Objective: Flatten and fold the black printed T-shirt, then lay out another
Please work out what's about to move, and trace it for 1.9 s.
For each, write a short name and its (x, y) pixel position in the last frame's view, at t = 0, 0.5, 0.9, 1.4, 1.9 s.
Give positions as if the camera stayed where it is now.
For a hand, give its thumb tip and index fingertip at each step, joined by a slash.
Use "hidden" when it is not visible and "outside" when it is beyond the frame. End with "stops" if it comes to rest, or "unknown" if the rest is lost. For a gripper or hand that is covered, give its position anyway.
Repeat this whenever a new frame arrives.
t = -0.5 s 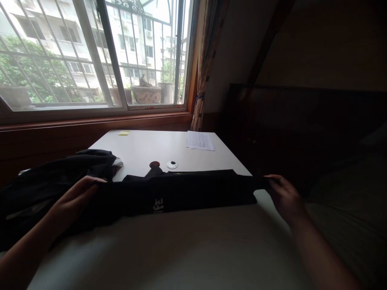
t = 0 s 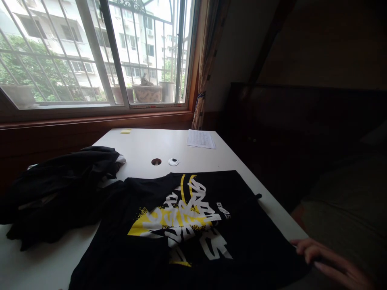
black T-shirt with yellow and white print: (181, 230) (184, 234) (182, 228) (178, 217) (176, 203)
right hand: (316, 256)/(314, 264) (305, 242)/(298, 245) (234, 193)/(229, 191) (213, 177)/(213, 170) (209, 170)/(208, 163)

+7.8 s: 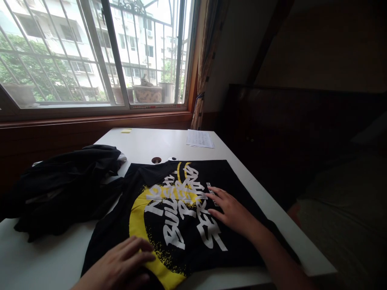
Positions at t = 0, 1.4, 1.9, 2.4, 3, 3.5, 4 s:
black T-shirt with yellow and white print: (183, 216) (180, 211) (180, 208) (178, 205) (177, 198) (180, 198) (183, 199)
right hand: (210, 211)/(205, 195) (214, 171)/(215, 168) (174, 162)/(175, 158) (172, 155)/(173, 156) (166, 159)/(165, 156) (200, 167)/(201, 161) (231, 179)/(228, 173)

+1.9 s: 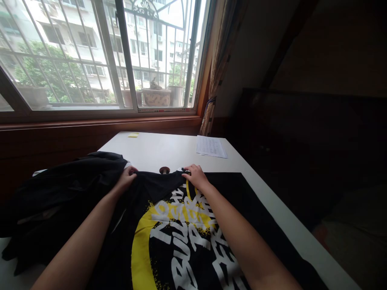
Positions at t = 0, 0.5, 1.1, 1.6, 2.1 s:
black T-shirt with yellow and white print: (190, 232) (188, 227) (188, 220) (190, 218) (194, 220)
left hand: (138, 174)/(137, 172) (140, 167)/(139, 168) (149, 169)/(154, 166) (175, 183)/(174, 173) (173, 185)/(176, 174)
right hand: (184, 174)/(185, 170) (182, 165)/(183, 167) (176, 171)/(174, 167) (214, 182)/(214, 175) (251, 200)/(247, 192)

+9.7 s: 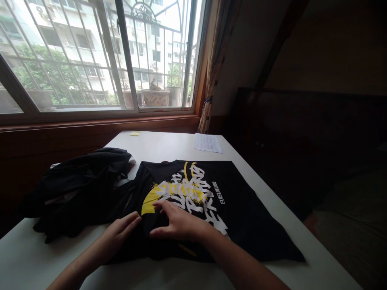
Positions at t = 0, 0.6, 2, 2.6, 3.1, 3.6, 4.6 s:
left hand: (140, 220)/(142, 225) (130, 240)/(134, 221) (116, 240)/(124, 218) (111, 256)/(122, 230) (98, 261)/(105, 257) (99, 281)/(113, 265) (97, 272)/(98, 266)
right hand: (156, 239)/(154, 206) (169, 231)/(173, 227) (179, 271)/(173, 236) (190, 276)/(184, 277) (180, 276)/(181, 273) outside/(175, 263) (189, 271)/(175, 254)

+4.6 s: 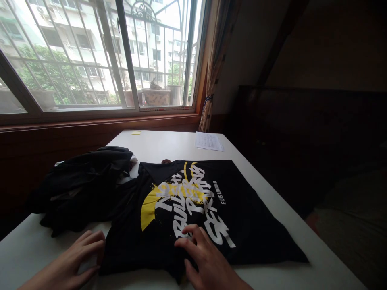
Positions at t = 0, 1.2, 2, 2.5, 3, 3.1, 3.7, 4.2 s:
black T-shirt with yellow and white print: (192, 211) (194, 212) (198, 211) (196, 210) (197, 207) (197, 207) (196, 206) (194, 203)
left hand: (102, 264)/(103, 259) (111, 256)/(111, 248) (146, 187)/(148, 179) (166, 178)/(165, 171) (160, 167)/(161, 162) (156, 165)/(156, 160) (148, 163)/(148, 163) (149, 163)/(148, 163)
right hand: (190, 264)/(177, 247) (152, 238)/(148, 228) (194, 201)/(187, 192) (219, 170)/(221, 166) (234, 169)/(237, 165) (235, 169)/(238, 165) (236, 168)/(237, 166) (182, 168)/(182, 162)

